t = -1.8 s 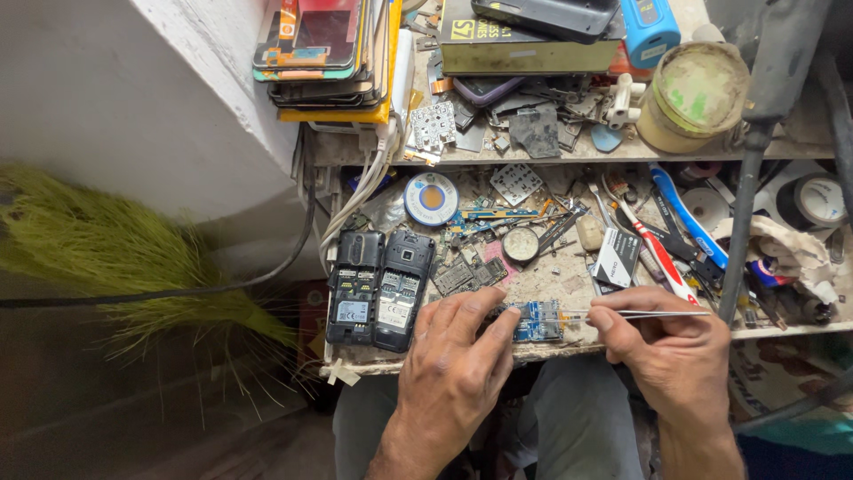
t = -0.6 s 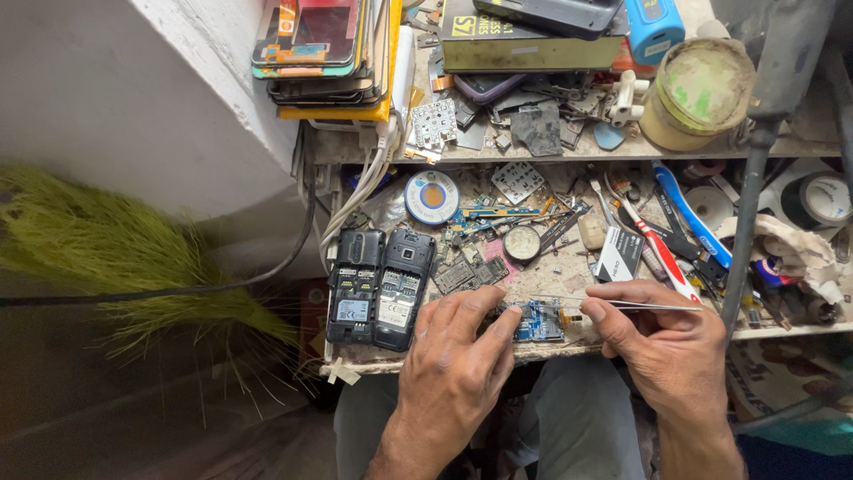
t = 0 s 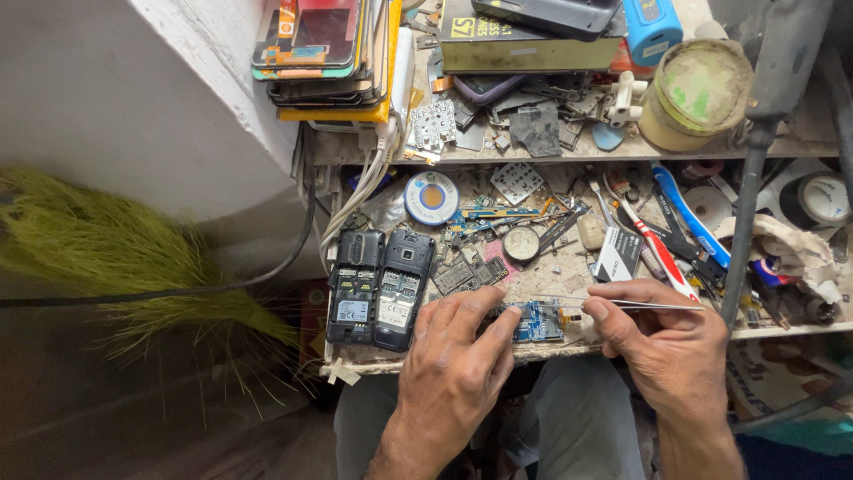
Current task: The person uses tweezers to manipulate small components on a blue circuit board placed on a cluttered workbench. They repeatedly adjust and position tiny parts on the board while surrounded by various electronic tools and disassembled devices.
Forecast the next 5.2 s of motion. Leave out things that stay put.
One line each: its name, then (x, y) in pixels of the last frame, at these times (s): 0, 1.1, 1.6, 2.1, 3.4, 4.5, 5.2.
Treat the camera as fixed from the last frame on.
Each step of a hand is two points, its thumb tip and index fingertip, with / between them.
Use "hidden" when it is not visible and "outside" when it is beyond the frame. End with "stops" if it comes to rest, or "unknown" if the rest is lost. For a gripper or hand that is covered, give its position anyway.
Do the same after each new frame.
metal tweezers: (622, 303) (560, 445) (443, 360) (461, 332) (478, 334) stops
left hand: (511, 341)/(514, 307) (528, 433)/(529, 403) (489, 349)/(479, 328) (501, 329)/(485, 307) (510, 325)/(491, 309) stops
right hand: (594, 304)/(596, 290) (528, 441)/(560, 414) (598, 346)/(619, 332) (556, 343)/(569, 329) stops

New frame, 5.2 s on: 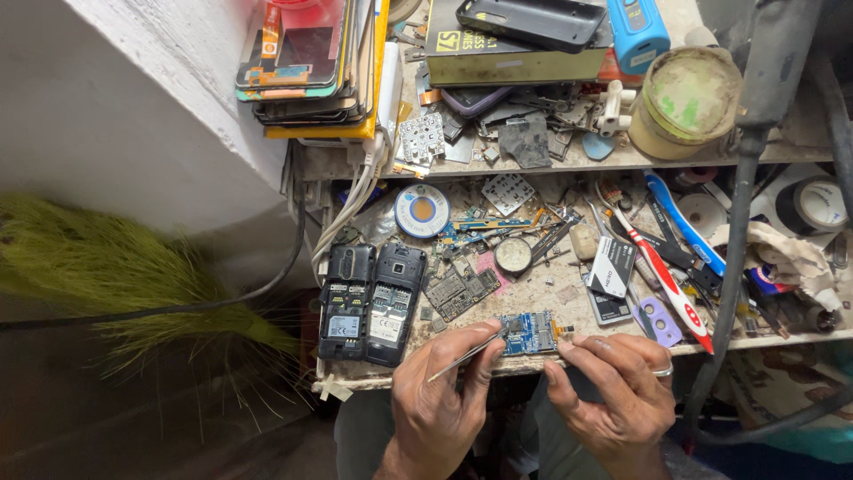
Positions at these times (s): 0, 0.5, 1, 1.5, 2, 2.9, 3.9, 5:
metal tweezers: (468, 353) (467, 353) (467, 353) (467, 354) (465, 354) (466, 355) (443, 368) (622, 346)
right hand: (549, 358)/(567, 345) (547, 358)/(567, 345) (548, 357)/(566, 343) (548, 359)/(566, 346) (548, 359)/(566, 346) (547, 358)/(566, 345) (545, 357)/(565, 344) (595, 341)/(600, 327)

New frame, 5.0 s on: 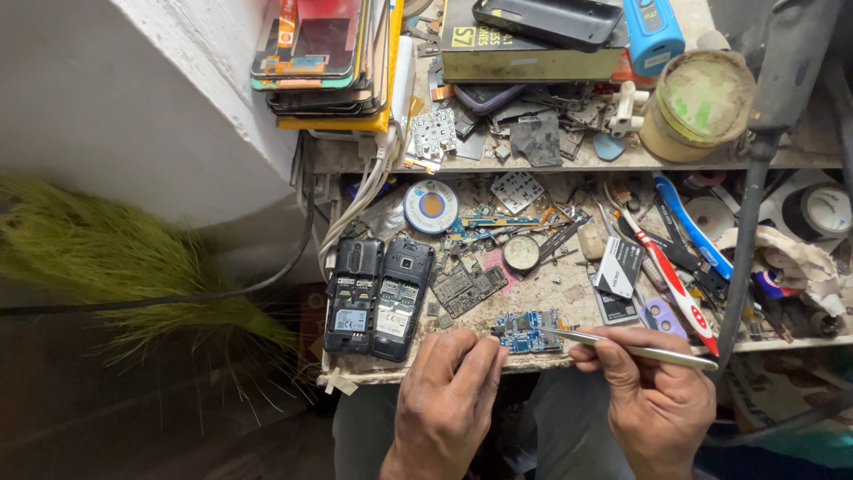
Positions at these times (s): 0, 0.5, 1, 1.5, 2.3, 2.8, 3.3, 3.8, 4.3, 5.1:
metal tweezers: (630, 349) (624, 350) (623, 351) (621, 350) (626, 350) (616, 347) (616, 349) (615, 349) (606, 352) (603, 350)
right hand: (603, 344)/(609, 329) (594, 345)/(602, 330) (595, 345)/(602, 330) (595, 346)/(602, 331) (596, 347)/(606, 332) (595, 345)/(602, 331) (592, 347)/(600, 333) (591, 349)/(600, 333) (585, 350)/(594, 333) (579, 351)/(588, 335)

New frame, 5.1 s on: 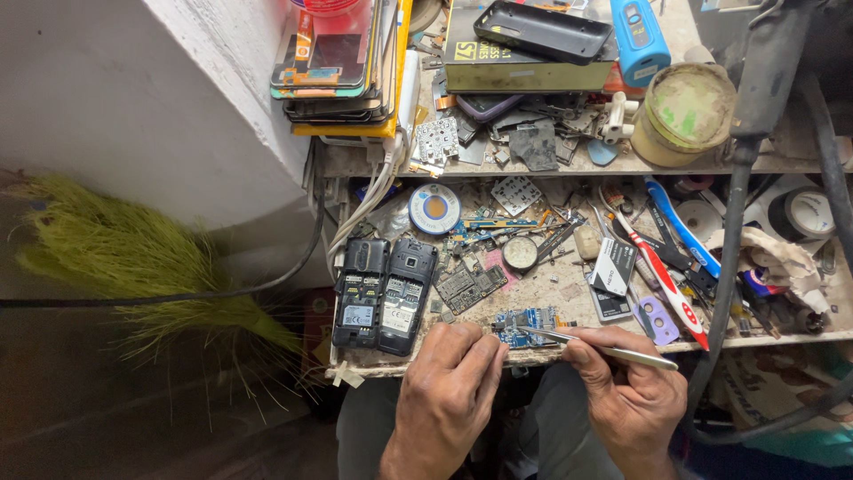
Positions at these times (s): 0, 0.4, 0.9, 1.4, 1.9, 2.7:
metal tweezers: (597, 347) (596, 348) (596, 347) (606, 350) (618, 348) (623, 353)
right hand: (574, 347)/(583, 332) (572, 348)/(582, 332) (573, 349)/(581, 331) (583, 346)/(592, 332) (597, 342)/(602, 333) (605, 350)/(610, 337)

